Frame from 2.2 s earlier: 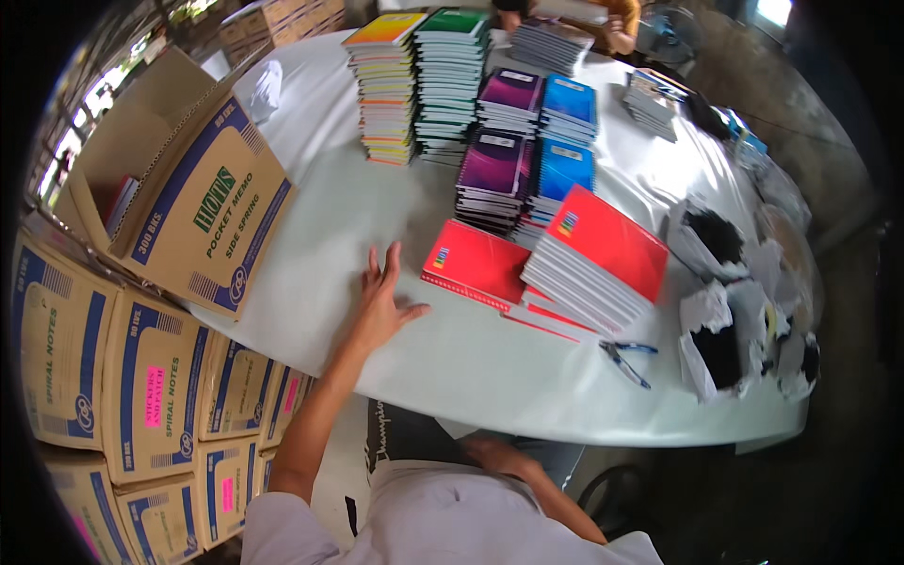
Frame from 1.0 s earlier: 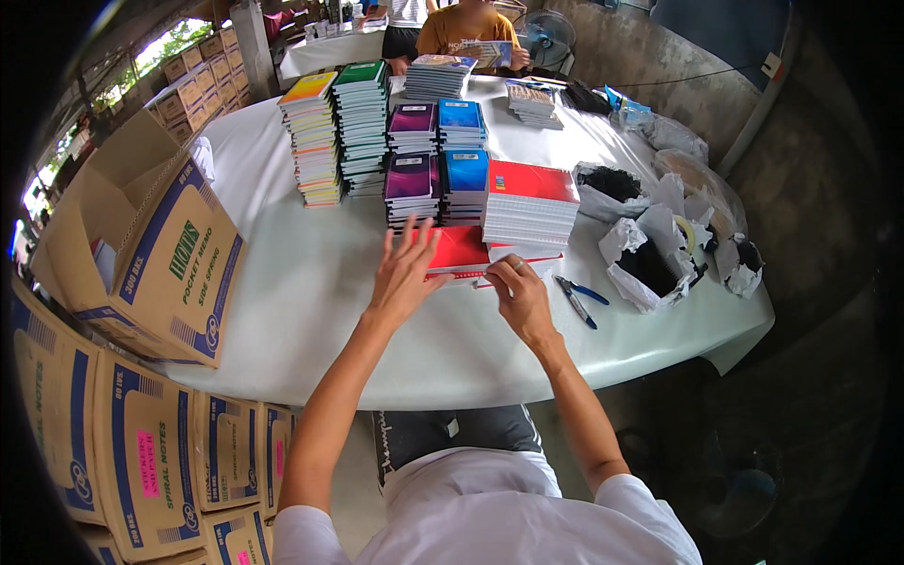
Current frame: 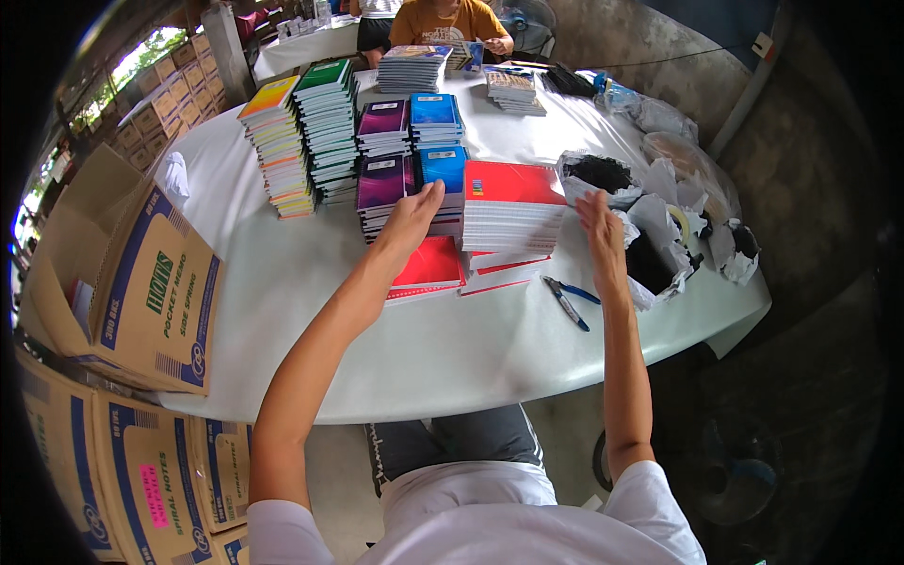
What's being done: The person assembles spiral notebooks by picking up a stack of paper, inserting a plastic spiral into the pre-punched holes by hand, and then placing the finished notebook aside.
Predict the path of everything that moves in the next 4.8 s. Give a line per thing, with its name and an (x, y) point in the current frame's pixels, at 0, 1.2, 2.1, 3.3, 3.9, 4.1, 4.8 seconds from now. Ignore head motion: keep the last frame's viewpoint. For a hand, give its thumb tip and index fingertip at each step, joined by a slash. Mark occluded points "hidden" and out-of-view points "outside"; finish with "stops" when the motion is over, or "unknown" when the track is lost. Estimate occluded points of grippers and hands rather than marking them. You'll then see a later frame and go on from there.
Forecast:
left hand: (442, 184)/(438, 193) (471, 183)/(475, 201) (464, 187)/(469, 202) (466, 248)/(437, 213) (469, 252)/(431, 210) (468, 251)/(430, 210) (432, 213)/(407, 189)
right hand: (600, 193)/(576, 203) (557, 175)/(546, 198) (536, 159)/(531, 175) (487, 245)/(455, 245) (489, 240)/(468, 240) stops

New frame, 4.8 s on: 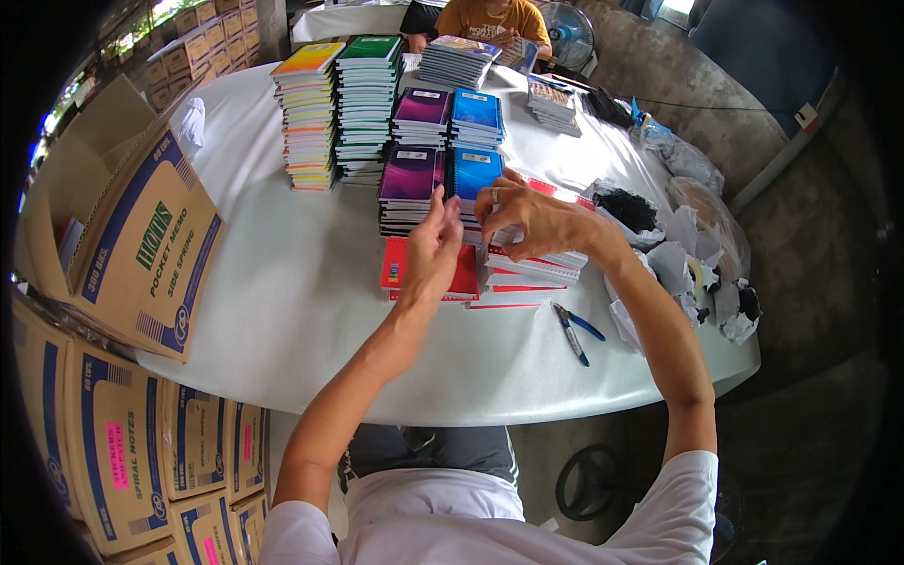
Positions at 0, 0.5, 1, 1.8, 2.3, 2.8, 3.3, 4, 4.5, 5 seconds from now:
batch of unbound red notebooks: (544, 219) (560, 217) (556, 221) (418, 237) (442, 244) (448, 248) stops
left hand: (461, 219)/(438, 187) (484, 168)/(512, 196) (534, 195)/(521, 204) (360, 222)/(372, 221) (400, 221)/(407, 215) (352, 264)/(365, 263) (406, 296)/(391, 275) (412, 305)/(388, 267) (396, 304)/(377, 262) (370, 277)/(351, 236)
right hand: (513, 259)/(496, 250) (510, 275)/(488, 254) (536, 267)/(557, 203) (414, 263)/(401, 223) (531, 240)/(560, 207) (583, 287)/(587, 272) (551, 314)/(561, 280) (431, 261)/(401, 245) (428, 255)/(405, 240) (425, 253)/(400, 245)

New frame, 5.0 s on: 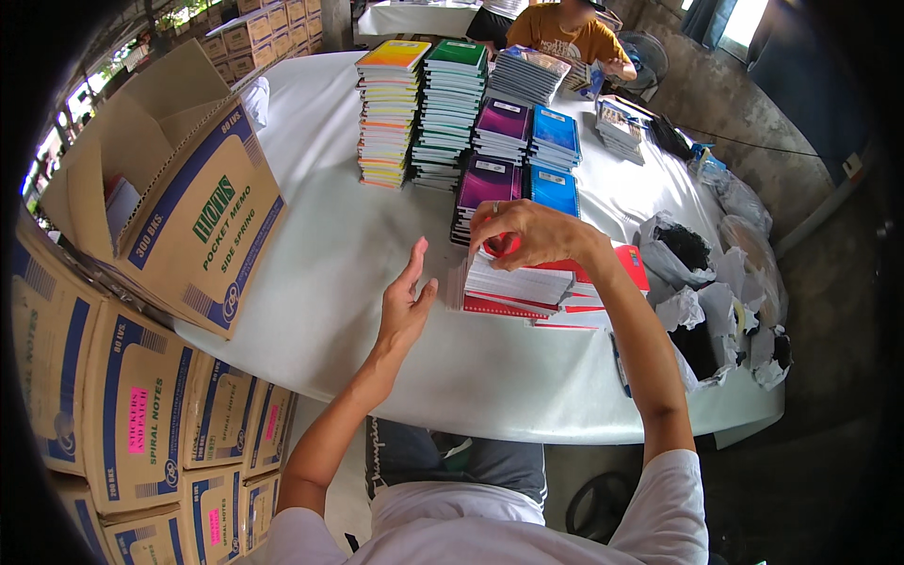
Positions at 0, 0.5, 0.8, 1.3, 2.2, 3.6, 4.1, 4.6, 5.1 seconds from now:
red pocket notebook: hidden hidden (519, 250) (515, 241) (484, 366) (478, 371) (478, 370) (477, 373) (473, 376)
plastic spiral coil: hidden hidden hidden hidden hidden (591, 350) (560, 372) (568, 382) (566, 388)
left hand: (435, 282)/(420, 238) (460, 263)/(450, 219) (460, 264)/(450, 223) (481, 256)/(461, 203) (477, 381)/(490, 341) (508, 377)/(527, 344) (511, 382)/(526, 347) (514, 387)/(526, 352) (517, 391)/(530, 356)
right hand: (498, 266)/(475, 255) (497, 268)/(477, 253) (500, 269)/(476, 254) (506, 258)/(490, 233) (500, 379)/(507, 357) (593, 367)/(586, 346) (534, 381)/(531, 370) (532, 388)/(535, 369) (534, 393)/(528, 381)

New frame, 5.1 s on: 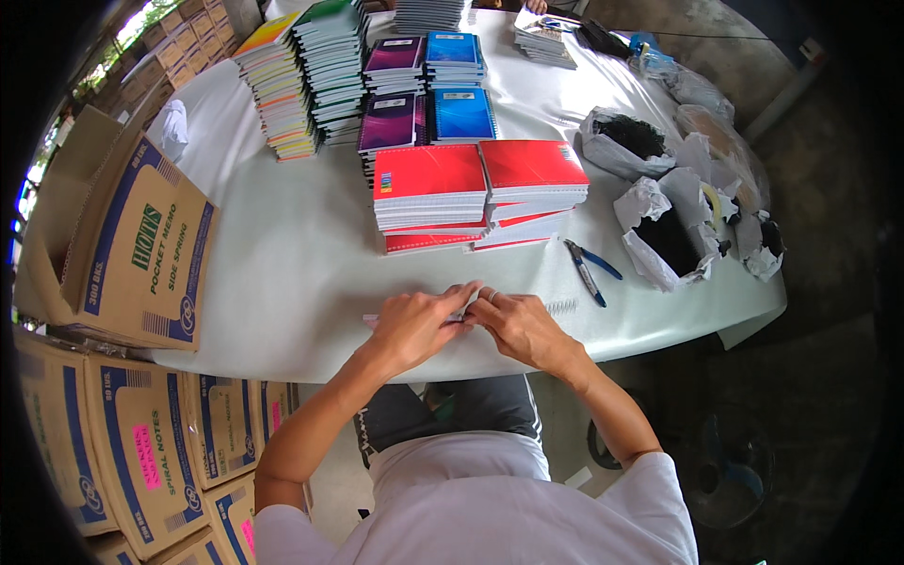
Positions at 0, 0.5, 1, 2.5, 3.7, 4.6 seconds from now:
red pocket notebook: (418, 319) (418, 334) (418, 328) (399, 328) (427, 312) (366, 304)
plastic spiral coil: (523, 311) (520, 345) (519, 335) (497, 327) (441, 313) (375, 304)
brown rubbing pad: hidden hidden hidden (461, 313) (434, 289) (493, 285)
left hand: (469, 325)/(475, 284) (463, 355)/(479, 309) (464, 350)/(481, 298) (438, 340)/(432, 263) (422, 315)/(368, 243) (377, 338)/(354, 298)
right hand: (489, 323)/(478, 311) (621, 204)/(614, 196) (528, 170)/(520, 152) (505, 327)/(471, 310) (459, 304)/(436, 287) (582, 273)/(590, 243)

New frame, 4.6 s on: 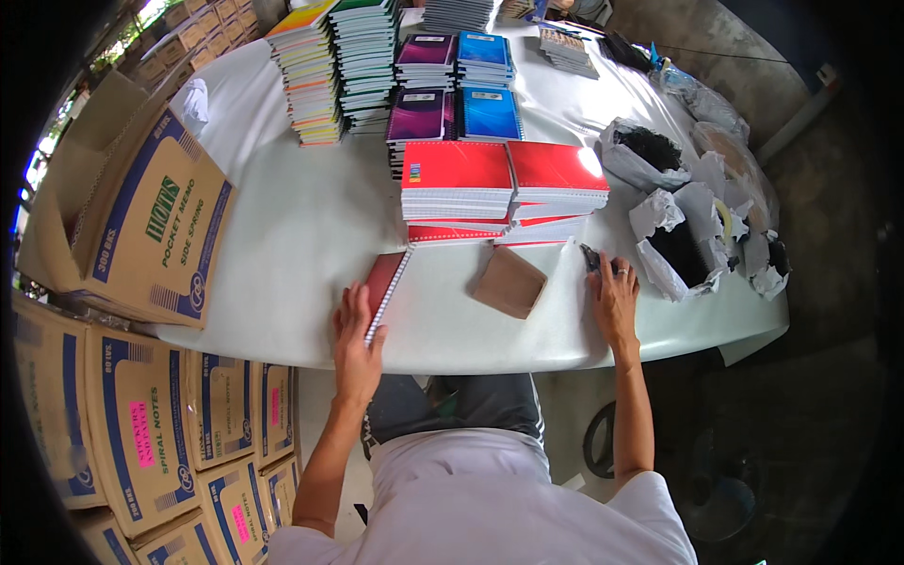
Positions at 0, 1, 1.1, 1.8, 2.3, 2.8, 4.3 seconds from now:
red pocket notebook: (379, 294) (394, 295) (354, 297) (288, 295) stops
red pocket notebook: hidden hidden hidden hidden hidden (441, 167) (422, 321)
plastic spiral coil: (388, 294) (413, 291) (368, 295) (309, 284) stops
blue-handled cutting pliers: (597, 266) (449, 348) (524, 316) (582, 297) stops
left hand: (387, 328)/(367, 286) (375, 331)/(374, 283) (337, 331)/(334, 283) (342, 313)/(331, 266) (352, 308)/(354, 268) (397, 221)/(397, 190) (461, 324)/(465, 284)
right hand: (590, 277)/(599, 248) (450, 354)/(439, 335) (512, 323)/(503, 305) (426, 201)/(402, 187) (428, 194)/(406, 181) (423, 184)/(405, 171) (670, 232)/(669, 221)

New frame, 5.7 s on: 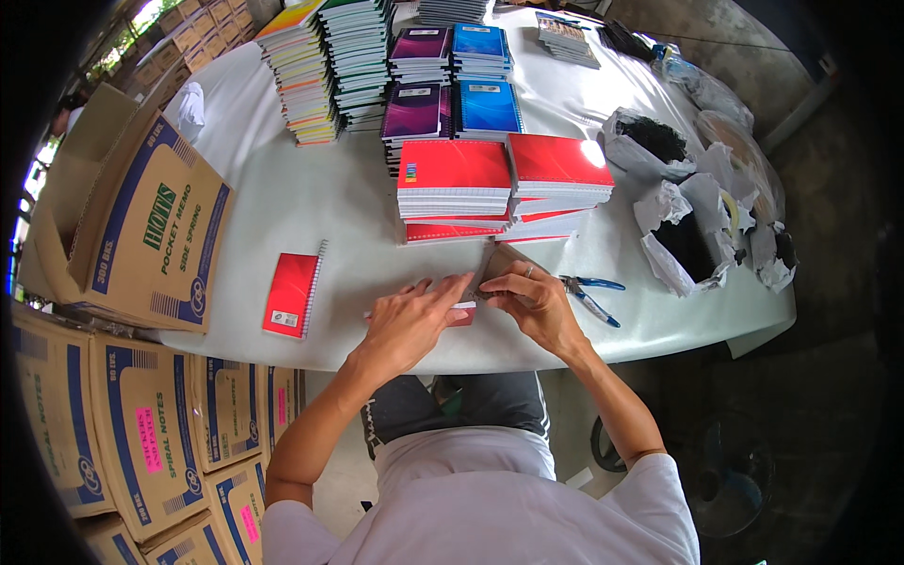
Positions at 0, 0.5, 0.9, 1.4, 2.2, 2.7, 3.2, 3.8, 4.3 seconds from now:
red pocket notebook: (421, 312) (421, 310) (418, 315) (420, 319) (415, 336) (411, 340) (424, 331) (410, 331) (419, 327)
plastic spiral coil: (483, 268) (501, 297) (494, 303) (500, 310) (500, 341) (499, 338) (495, 318) (480, 339) (457, 330)
brown rubbing pad: (514, 271) (514, 271) (514, 271) (514, 271) (511, 280) (478, 323) (460, 303) (446, 318) (428, 306)
left hand: (453, 313)/(466, 272) (453, 313)/(465, 268) (462, 318)/(461, 277) (463, 318)/(460, 285) (459, 354)/(465, 316) (443, 347)/(440, 273) (439, 336)/(430, 258) (428, 342)/(416, 268) (428, 334)/(363, 252)
right hand: (494, 304)/(486, 287) (496, 310)/(489, 289) (492, 310)/(482, 295) (489, 316)/(476, 301) (537, 296)/(509, 278) (508, 333)/(474, 307) (500, 317)/(466, 304) (469, 321)/(449, 307) (458, 318)/(435, 305)

